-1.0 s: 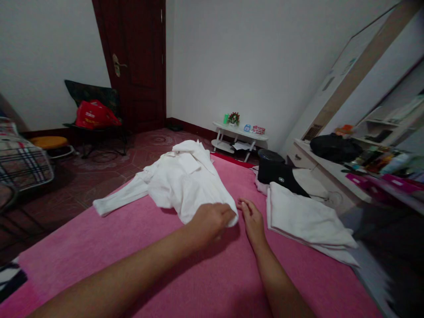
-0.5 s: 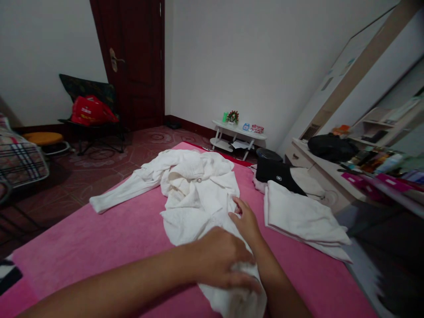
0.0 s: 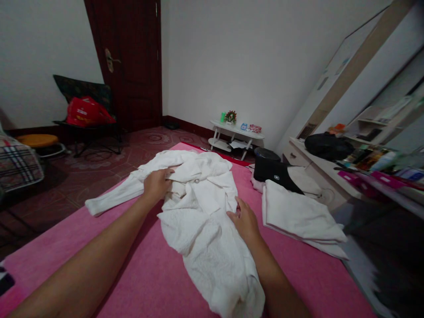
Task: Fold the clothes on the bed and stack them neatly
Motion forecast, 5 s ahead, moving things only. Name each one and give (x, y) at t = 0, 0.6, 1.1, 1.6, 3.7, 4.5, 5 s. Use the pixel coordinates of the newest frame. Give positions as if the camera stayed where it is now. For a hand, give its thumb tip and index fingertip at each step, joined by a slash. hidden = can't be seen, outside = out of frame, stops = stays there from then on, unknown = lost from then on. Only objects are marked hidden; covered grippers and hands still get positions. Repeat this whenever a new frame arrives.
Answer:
white short-sleeved shirt: (209, 225) (223, 217) (222, 196) (242, 198) (212, 210) (210, 212) (211, 208)
left hand: (168, 180)/(173, 171) (175, 174)/(179, 169) (183, 168)/(185, 163) (194, 205)/(197, 180) (187, 156)/(192, 148) (178, 200)/(186, 195) (183, 158)/(188, 146)
right hand: (230, 211)/(233, 198) (272, 197)/(276, 197) (249, 204)/(245, 201) (286, 196)/(292, 192) unknown

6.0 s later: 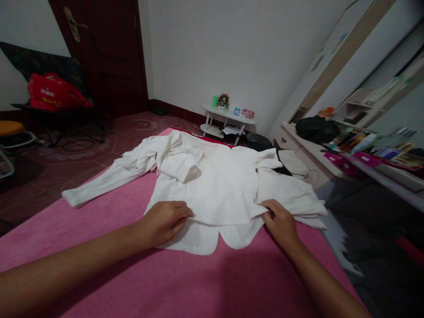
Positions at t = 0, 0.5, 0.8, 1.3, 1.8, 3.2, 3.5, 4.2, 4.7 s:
white short-sleeved shirt: (215, 190) (216, 189) (215, 189) (210, 196) (204, 206) hidden (209, 226) (210, 216) (211, 210)
left hand: (183, 219)/(193, 218) (183, 204)/(185, 209) (201, 260)/(204, 248) (196, 239)/(193, 250) (191, 265)/(188, 266) unknown
right hand: (267, 211)/(261, 208) (265, 212)/(268, 205) (256, 243)/(237, 236) (209, 261)/(207, 265) (239, 246)/(227, 234) unknown

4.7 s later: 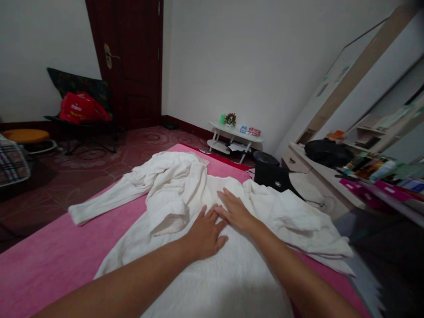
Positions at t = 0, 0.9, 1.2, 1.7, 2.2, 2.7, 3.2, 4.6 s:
white short-sleeved shirt: (219, 243) (205, 252) (195, 251) (195, 253) (198, 257) (209, 265) (210, 269) (226, 243)
left hand: (228, 239)/(231, 219) (203, 231)/(204, 228) (163, 198)/(148, 205) (167, 205)/(163, 203) (175, 139)/(177, 143) (171, 241)/(167, 231) (125, 313)/(134, 309) (224, 220)/(221, 202)
right hand: (220, 204)/(220, 192) (219, 196)/(220, 187) (217, 196)/(220, 188) (212, 209)/(212, 199) (231, 199)/(229, 195) (243, 200)/(241, 193) (207, 215)/(215, 210) (239, 191)/(238, 189)

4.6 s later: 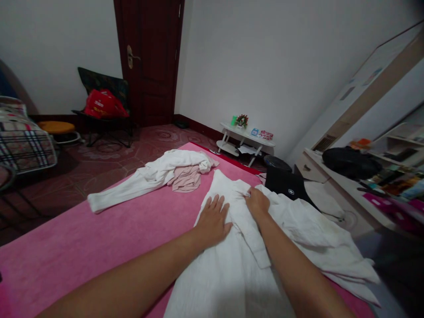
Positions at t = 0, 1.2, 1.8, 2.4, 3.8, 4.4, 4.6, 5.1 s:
white short-sleeved shirt: (232, 247) (237, 259) (236, 260) (235, 253) (234, 259) (235, 256) (235, 253) (235, 252)
right hand: (248, 195)/(248, 193) (286, 235)/(282, 223) (297, 216)/(298, 220) (224, 268)/(216, 248) (338, 222)/(331, 214) (290, 209)/(286, 206) (277, 201)/(280, 199) (306, 204)/(303, 196)

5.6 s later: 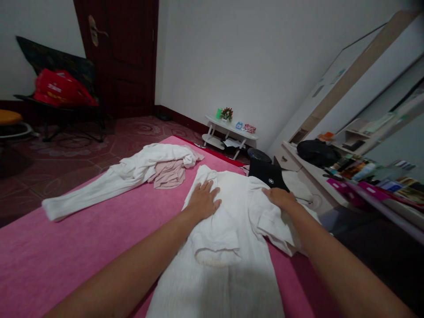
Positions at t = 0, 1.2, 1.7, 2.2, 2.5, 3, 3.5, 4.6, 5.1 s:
white short-sleeved shirt: (222, 240) hidden (221, 250) (225, 268) (217, 267) (207, 246) (205, 241) (209, 245) (210, 244)
left hand: (220, 200)/(220, 189) (221, 199)/(220, 188) (221, 193)/(216, 182) (237, 179)/(229, 184) (226, 164)/(222, 168) (186, 188)/(186, 185) (187, 189)/(188, 186) (213, 245)/(220, 238) (208, 214)/(210, 204)

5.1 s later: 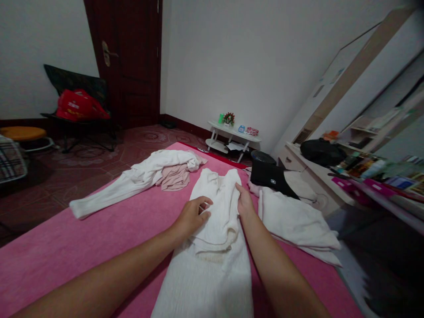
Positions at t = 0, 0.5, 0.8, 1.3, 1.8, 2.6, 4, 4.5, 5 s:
white short-sleeved shirt: (213, 240) (215, 237) (214, 238) (212, 240) (212, 238) (210, 244) (210, 271) (210, 271) (205, 268)
left hand: (210, 212)/(213, 203) (197, 222)/(208, 215) (208, 231)/(215, 234) (219, 272)/(232, 241) (216, 218)/(221, 224) (217, 236)/(220, 210) (203, 259)/(225, 243) (216, 235)/(223, 235) unknown
right hand: (234, 181)/(229, 183) (234, 188)/(238, 176) (224, 185)/(220, 179) (223, 182)/(222, 180) (209, 179)/(215, 178) (209, 180)/(210, 176) (255, 311)/(243, 289) outside outside

